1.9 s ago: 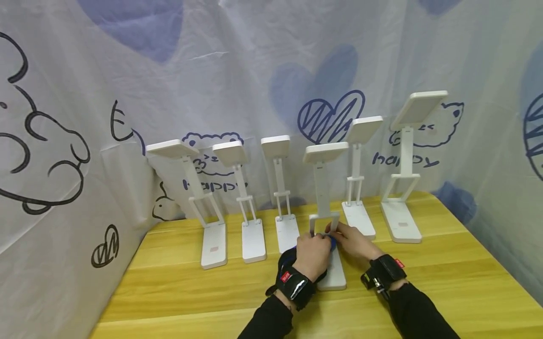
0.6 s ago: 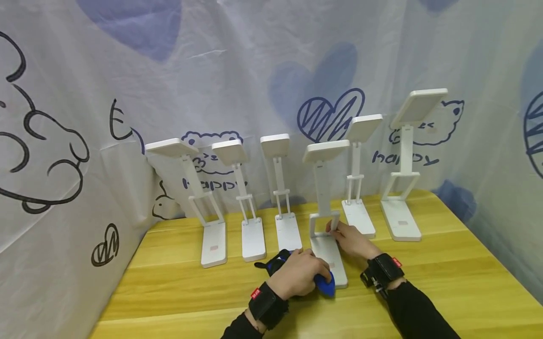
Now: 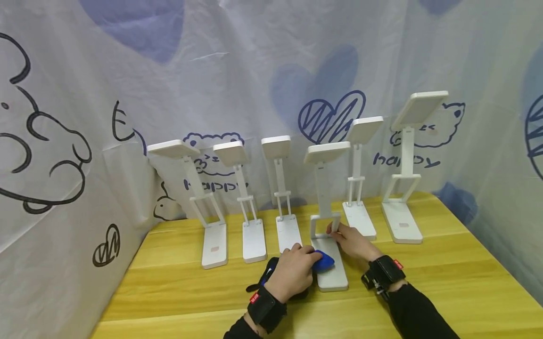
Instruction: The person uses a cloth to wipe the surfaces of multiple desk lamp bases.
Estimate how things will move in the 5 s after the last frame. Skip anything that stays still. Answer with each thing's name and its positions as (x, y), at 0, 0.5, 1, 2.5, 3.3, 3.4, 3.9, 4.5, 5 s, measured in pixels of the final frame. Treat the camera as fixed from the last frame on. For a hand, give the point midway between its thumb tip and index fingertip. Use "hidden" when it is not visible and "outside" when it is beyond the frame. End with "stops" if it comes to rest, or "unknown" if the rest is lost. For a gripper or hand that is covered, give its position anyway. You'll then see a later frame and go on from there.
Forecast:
blue and black cloth: (272, 268) (280, 262) (288, 259) (282, 274) (271, 272) (271, 271) (276, 264) (282, 260) (287, 257)
left hand: (313, 256) (316, 245) (323, 245) (327, 275) (314, 266) (313, 263) (314, 246) (318, 244) (328, 247)

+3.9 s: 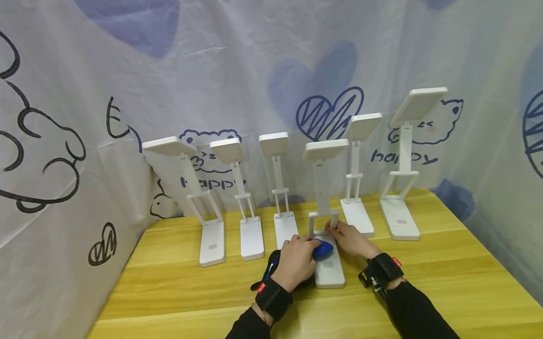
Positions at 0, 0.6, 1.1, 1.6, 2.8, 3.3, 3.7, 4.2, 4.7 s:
blue and black cloth: (274, 262) (280, 257) (285, 255) (285, 259) (258, 269) (245, 270) stops
left hand: (312, 244) (316, 242) (326, 245) (329, 258) (301, 265) (288, 262) stops
right hand: (323, 227) (322, 227) (322, 227) (322, 227) (322, 224) (328, 240) (319, 246) (310, 268) (310, 271)

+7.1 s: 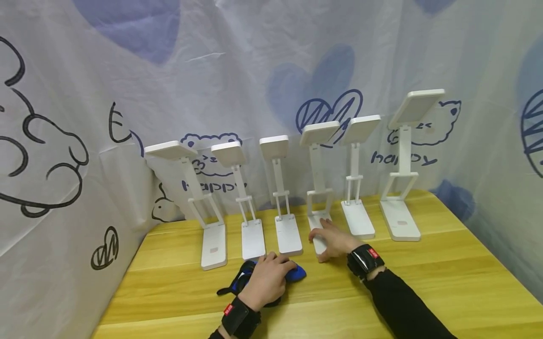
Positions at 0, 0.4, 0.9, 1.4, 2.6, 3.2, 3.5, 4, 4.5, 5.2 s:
white folding desk lamp with narrow bracket: (355, 174) (355, 174) (355, 174) (355, 174) (354, 175) (357, 181) (358, 185) (361, 190) (360, 190) (362, 198)
right hand: (311, 246) (310, 243) (309, 240) (310, 228) (339, 219) (340, 228) (340, 230) (338, 234) (358, 217) (353, 213)

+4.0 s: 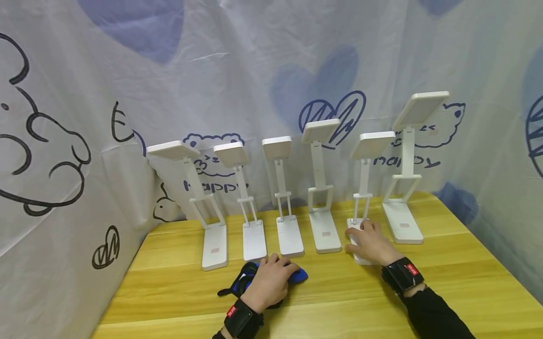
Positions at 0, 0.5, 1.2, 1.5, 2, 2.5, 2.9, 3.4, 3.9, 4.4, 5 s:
blue and black cloth: (248, 273) (248, 274) (248, 274) (248, 274) (248, 274) (253, 274) (267, 272) (295, 271) (312, 266) (319, 262) (318, 262)
white folding desk lamp with narrow bracket: (363, 192) (363, 192) (365, 200) (365, 203) (365, 210) stops
left hand: (291, 266) (291, 266) (291, 266) (291, 266) (291, 266) (295, 264) (310, 259) (338, 253) (355, 255) (359, 249) (361, 253)
right hand: (340, 236) (360, 219) (355, 215) (355, 222) (357, 230) (355, 232) stops

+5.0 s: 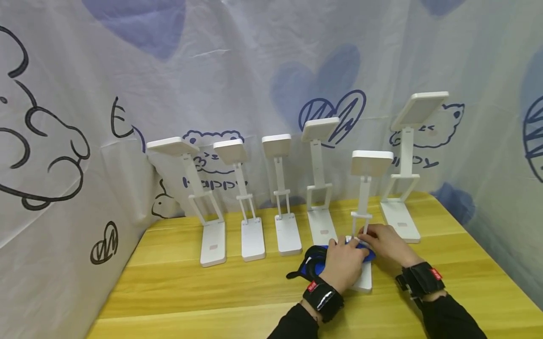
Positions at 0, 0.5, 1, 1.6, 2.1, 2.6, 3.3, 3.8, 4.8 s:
blue and black cloth: (316, 260) (312, 261) (307, 260) (296, 262) (300, 264) (309, 261) (314, 259) (314, 258) (307, 261)
left hand: (359, 251) (357, 259) (351, 272) (336, 273) (343, 258) (350, 250) (354, 247) (357, 252) (351, 274)

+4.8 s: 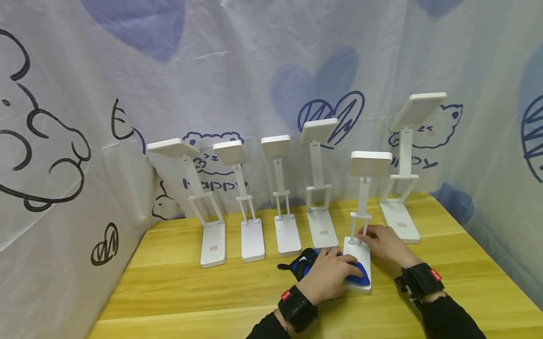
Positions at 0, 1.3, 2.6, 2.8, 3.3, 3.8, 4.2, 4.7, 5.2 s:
blue and black cloth: (306, 262) (307, 262) (309, 262) (305, 262) (297, 262) (292, 262) (300, 260) (307, 259) (311, 257)
left hand: (351, 274) (348, 249) (351, 269) (347, 273) (335, 272) (335, 262) (342, 252) (348, 247) (352, 245)

